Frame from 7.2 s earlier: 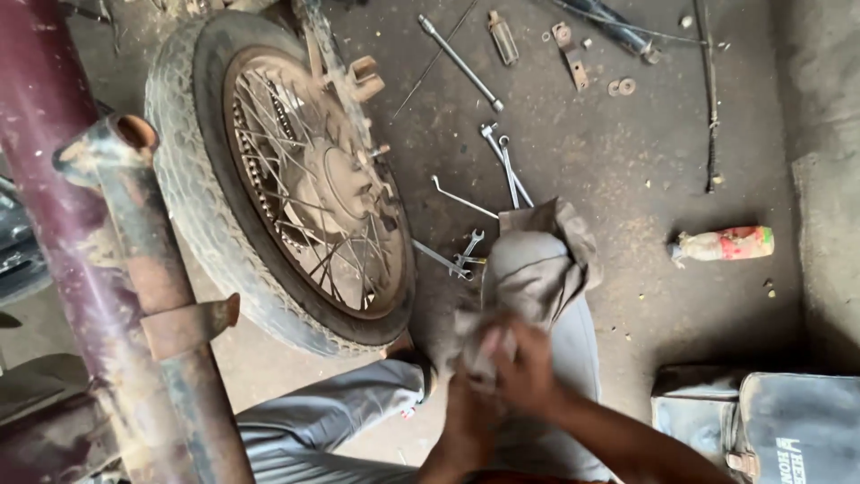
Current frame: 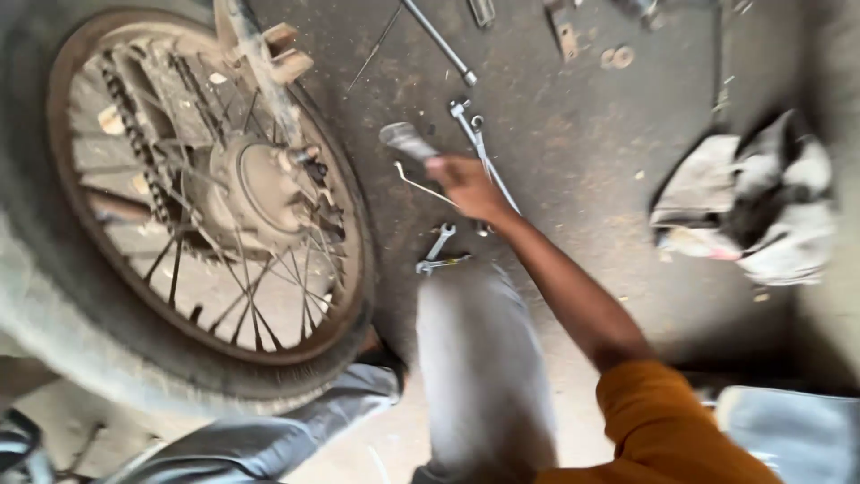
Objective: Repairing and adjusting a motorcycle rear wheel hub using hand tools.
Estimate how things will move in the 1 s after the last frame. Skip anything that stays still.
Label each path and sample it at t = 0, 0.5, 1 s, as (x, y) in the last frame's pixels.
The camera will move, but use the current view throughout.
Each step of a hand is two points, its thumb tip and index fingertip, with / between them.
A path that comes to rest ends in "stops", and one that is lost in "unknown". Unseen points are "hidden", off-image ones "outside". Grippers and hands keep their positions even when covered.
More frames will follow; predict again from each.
long silver ring spanner: (419, 151) (555, 239) (555, 239)
right hand: (430, 166)/(433, 177) (471, 226)/(479, 204) outside

